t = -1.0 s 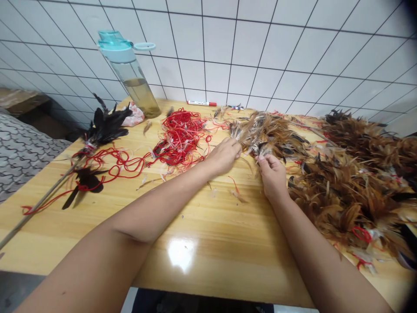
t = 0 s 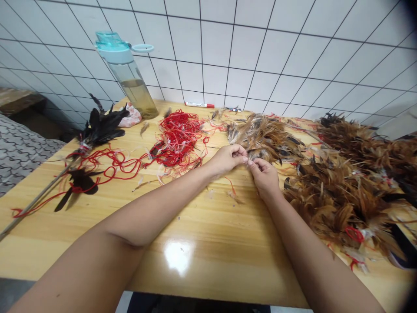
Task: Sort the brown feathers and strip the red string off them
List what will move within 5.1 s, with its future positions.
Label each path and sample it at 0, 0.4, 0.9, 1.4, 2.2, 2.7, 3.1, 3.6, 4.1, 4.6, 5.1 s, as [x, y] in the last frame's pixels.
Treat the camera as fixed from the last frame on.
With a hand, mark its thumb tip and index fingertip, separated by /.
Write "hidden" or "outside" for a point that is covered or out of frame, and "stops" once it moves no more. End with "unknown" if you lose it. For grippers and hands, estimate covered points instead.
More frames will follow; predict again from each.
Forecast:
bunch of brown feathers: [262, 146] [272, 144] [274, 143] [270, 141] [272, 141] [271, 143] [274, 142] [272, 142] stops
left hand: [248, 159]/[246, 158] [236, 151]/[238, 153] [245, 151]/[244, 152] [246, 137]/[242, 138] [257, 150]/[251, 151] [257, 152]/[253, 153] [246, 181]/[242, 176] [257, 152]/[249, 152] [256, 158]/[251, 156] [247, 164]/[247, 163] [252, 147]/[247, 147]
right hand: [248, 162]/[251, 169] [259, 156]/[256, 161] [260, 156]/[256, 162] [259, 155]/[257, 162] [259, 155]/[258, 163] [256, 157]/[256, 164] [264, 154]/[263, 162] [262, 155]/[261, 162] [254, 159]/[253, 164] [259, 156]/[256, 160] [260, 155]/[257, 160]

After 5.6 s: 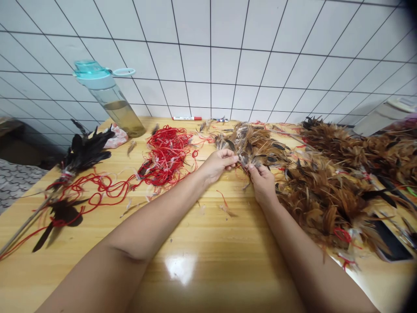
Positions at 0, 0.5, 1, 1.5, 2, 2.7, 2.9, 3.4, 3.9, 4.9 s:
left hand: [242, 159]/[235, 159] [243, 167]/[239, 167] [240, 167]/[243, 167] [245, 170]/[242, 169] [245, 173]/[240, 169] [245, 167]/[240, 165] [246, 171]/[242, 168] [244, 165]/[241, 165] [244, 165]/[242, 166] [246, 172]/[244, 163]
right hand: [249, 164]/[246, 166] [243, 168]/[242, 173] [244, 168]/[244, 176] [244, 170]/[243, 177] [240, 172]/[241, 177] [241, 171]/[240, 174] [239, 173]/[239, 176] [241, 170]/[240, 173] [242, 170]/[242, 173] [241, 171]/[240, 169]

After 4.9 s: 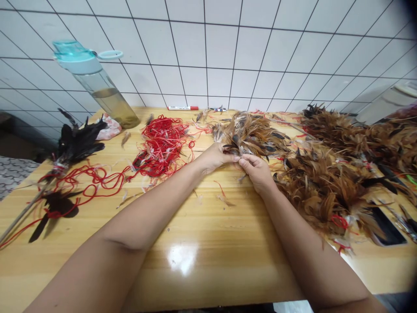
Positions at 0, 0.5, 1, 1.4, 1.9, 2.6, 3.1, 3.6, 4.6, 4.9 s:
bunch of brown feathers: [248, 142] [249, 141] [250, 141] [249, 140] [248, 140] [255, 139] [252, 140] [254, 139] stops
left hand: [243, 160]/[241, 152] [246, 161]/[242, 160] [243, 162]/[242, 156] [247, 162]/[244, 159] [248, 161]/[244, 158] [239, 174]/[239, 176] [246, 153]/[237, 154] [237, 149]/[237, 148] [230, 148]/[232, 148] [238, 148]/[232, 151]
right hand: [238, 160]/[238, 159] [239, 160]/[240, 165] [238, 163]/[240, 167] [239, 161]/[238, 165] [238, 163]/[236, 168] [256, 150]/[252, 157] [244, 155]/[241, 160] unknown

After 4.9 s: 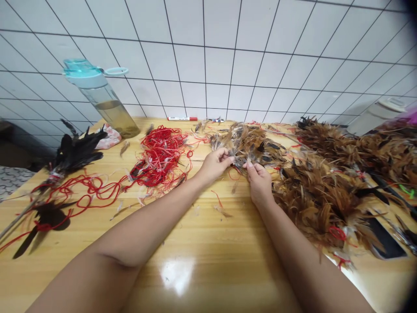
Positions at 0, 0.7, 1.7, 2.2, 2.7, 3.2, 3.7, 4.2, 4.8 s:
bunch of brown feathers: [253, 149] [252, 149] [249, 151] [249, 150] [251, 148] [248, 149] [247, 150] stops
left hand: [235, 158]/[229, 161] [238, 163]/[234, 163] [239, 167]/[235, 167] [244, 167]/[238, 166] [244, 167]/[237, 168] [239, 168]/[236, 168] [242, 170]/[234, 167] [241, 171]/[236, 169] [241, 171]/[235, 171]

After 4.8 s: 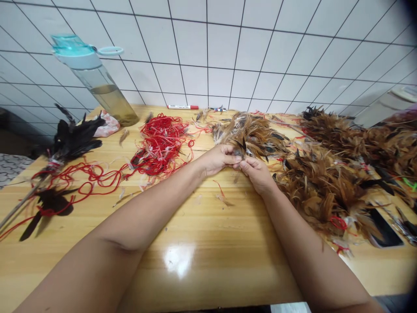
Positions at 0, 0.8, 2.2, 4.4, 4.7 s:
right hand: [239, 162]/[236, 168] [256, 150]/[255, 157] [241, 158]/[239, 161] unknown

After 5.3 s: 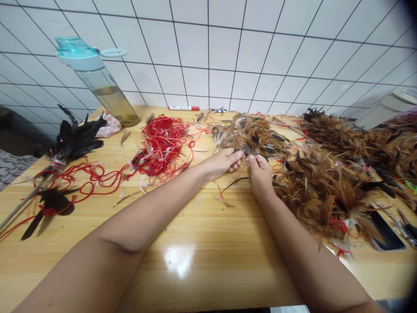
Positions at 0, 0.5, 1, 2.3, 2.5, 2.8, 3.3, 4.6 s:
left hand: [244, 152]/[245, 160] [241, 154]/[239, 160] [245, 158]/[240, 158] [243, 161]/[238, 159] [243, 162]/[236, 162] [243, 163]/[239, 162] [242, 155]/[237, 158] [245, 160]/[241, 158]
right hand: [249, 154]/[246, 162] [247, 156]/[244, 162] [245, 158]/[247, 168] [239, 162]/[239, 169] [237, 163]/[235, 168] [236, 164]/[234, 169] [236, 163]/[235, 164] [237, 162]/[238, 163]

